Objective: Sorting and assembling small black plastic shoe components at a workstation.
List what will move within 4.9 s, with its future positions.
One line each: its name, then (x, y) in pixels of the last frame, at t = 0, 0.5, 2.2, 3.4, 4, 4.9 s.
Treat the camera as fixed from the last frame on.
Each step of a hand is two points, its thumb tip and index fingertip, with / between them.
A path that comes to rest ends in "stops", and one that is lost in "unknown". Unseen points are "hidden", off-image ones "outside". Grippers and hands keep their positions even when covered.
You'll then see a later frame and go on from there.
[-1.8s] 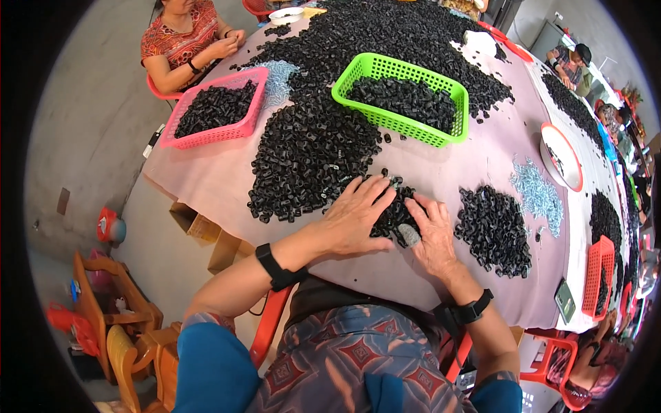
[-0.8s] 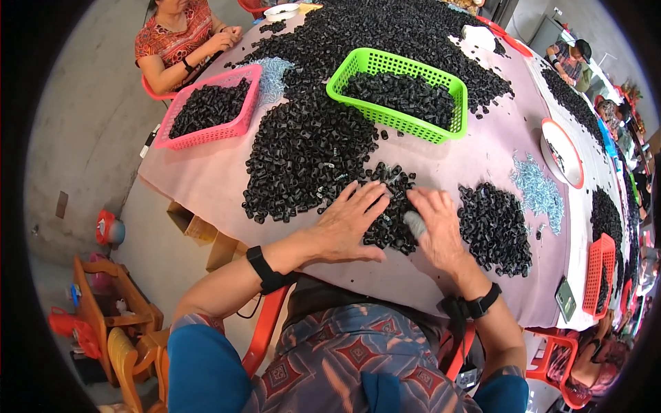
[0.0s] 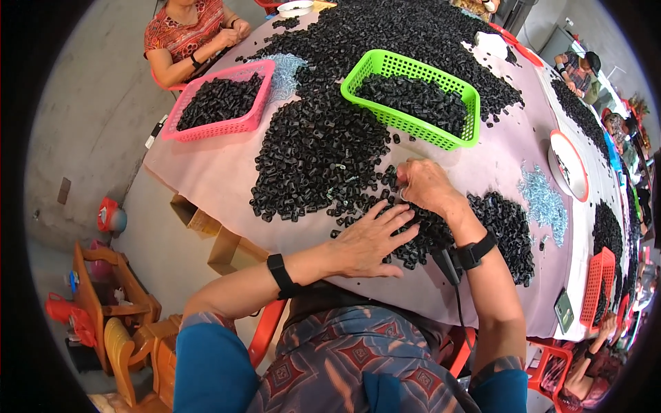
left hand: (401, 270)/(416, 226) (397, 190)/(402, 177) (423, 198)/(427, 184) (400, 177)/(403, 164) (380, 167)/(386, 158) (394, 172)/(389, 166)
right hand: (411, 186)/(407, 179) (413, 193)/(415, 190) (436, 202)/(432, 200) (443, 190)/(441, 203) stops

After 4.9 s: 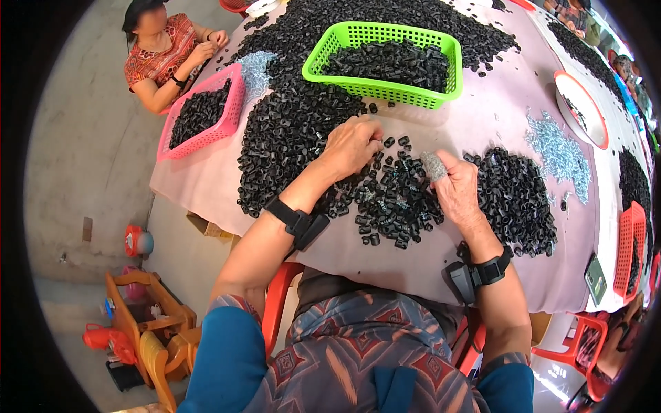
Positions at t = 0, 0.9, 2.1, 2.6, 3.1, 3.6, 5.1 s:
left hand: (377, 146)/(371, 140) (408, 167)/(409, 162) (407, 172)/(413, 167) (408, 174)/(411, 175) (405, 171)/(404, 179) (403, 162)/(406, 154) (401, 185)/(400, 183)
right hand: (426, 159)/(428, 166) (419, 164)/(411, 170) (419, 171)/(419, 175) (417, 171)/(416, 176) (426, 168)/(423, 168) (440, 169)/(444, 171) (408, 183)/(412, 182)

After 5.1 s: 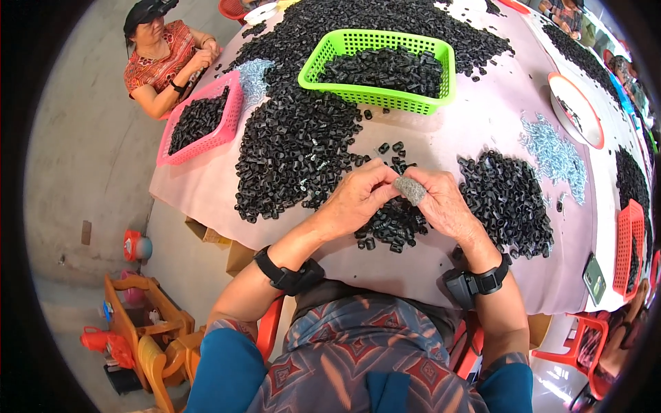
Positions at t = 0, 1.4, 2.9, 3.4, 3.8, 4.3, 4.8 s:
left hand: (395, 188)/(395, 187) (395, 183)/(397, 190) (376, 212)/(376, 201) (378, 202)/(377, 196) (387, 195)/(388, 189) (395, 195)/(389, 194) (381, 198)/(382, 212)
right hand: (403, 186)/(407, 185) (400, 191)/(404, 192) (427, 176)/(429, 176) (412, 185)/(409, 182) (401, 191)/(399, 207) (402, 186)/(401, 200) (399, 189)/(396, 191)

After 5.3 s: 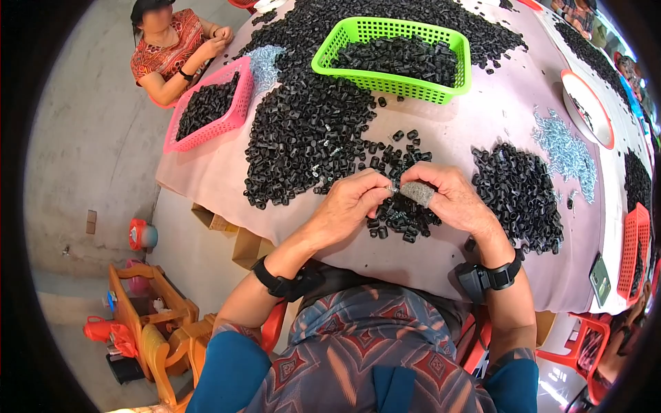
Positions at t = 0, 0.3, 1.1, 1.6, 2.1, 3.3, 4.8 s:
left hand: (386, 190)/(392, 195) (395, 185)/(396, 185) (376, 197)/(364, 204) (365, 198)/(357, 200) (390, 246)/(385, 241) (394, 247)/(387, 240) (385, 248)/(378, 236)
right hand: (407, 193)/(405, 186) (405, 184)/(404, 190) (414, 200)/(406, 191) (467, 159)/(465, 162) (487, 221)/(486, 214) (456, 224)/(445, 208) (449, 237)/(454, 213)

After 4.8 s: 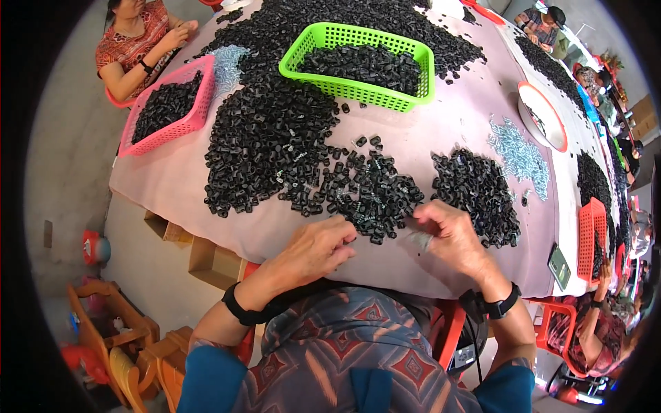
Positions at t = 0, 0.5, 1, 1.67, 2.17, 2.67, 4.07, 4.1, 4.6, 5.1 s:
small heap of black plastic pieces: (373, 194) (362, 179) (369, 178) stops
left hand: (353, 251)/(345, 240) (359, 222)/(351, 201) (345, 230)/(338, 215) (348, 225)/(343, 221) (353, 224)/(347, 221) (356, 226)/(350, 223) (354, 227)/(348, 222) (353, 227)/(348, 223) (350, 224)/(346, 219) (343, 224)/(342, 221)
right hand: (414, 237)/(418, 215) (393, 213)/(377, 184) (437, 218)/(428, 198) (443, 212)/(442, 188) (445, 188)/(446, 170) (365, 101)/(355, 81) (346, 99)/(356, 91) (354, 103)/(363, 96) (440, 197)/(442, 188) (440, 249)/(438, 238)

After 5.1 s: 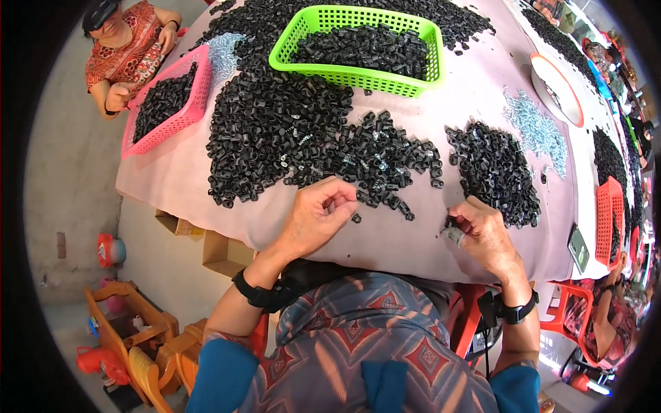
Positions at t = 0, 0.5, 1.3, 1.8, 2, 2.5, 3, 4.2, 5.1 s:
small black plastic buckle: (451, 222) (401, 206) (347, 176) (348, 179) (349, 178) (352, 180) (354, 181) (354, 185) (349, 177)
left hand: (353, 207)/(353, 204) (389, 217)/(391, 208) (342, 179)/(355, 174) (345, 183)/(354, 177) (349, 184)/(356, 177) (352, 187)/(358, 179) (354, 188)/(359, 177) (357, 190)/(363, 181) (349, 183)/(354, 171)
right hand: (458, 230)/(455, 218) (411, 223)/(410, 201) (435, 196)/(429, 183) (402, 185)/(382, 165) (416, 183)/(396, 162) (421, 188)/(401, 171) (386, 194)/(376, 178) (378, 203)/(357, 179) (394, 205)/(382, 191)

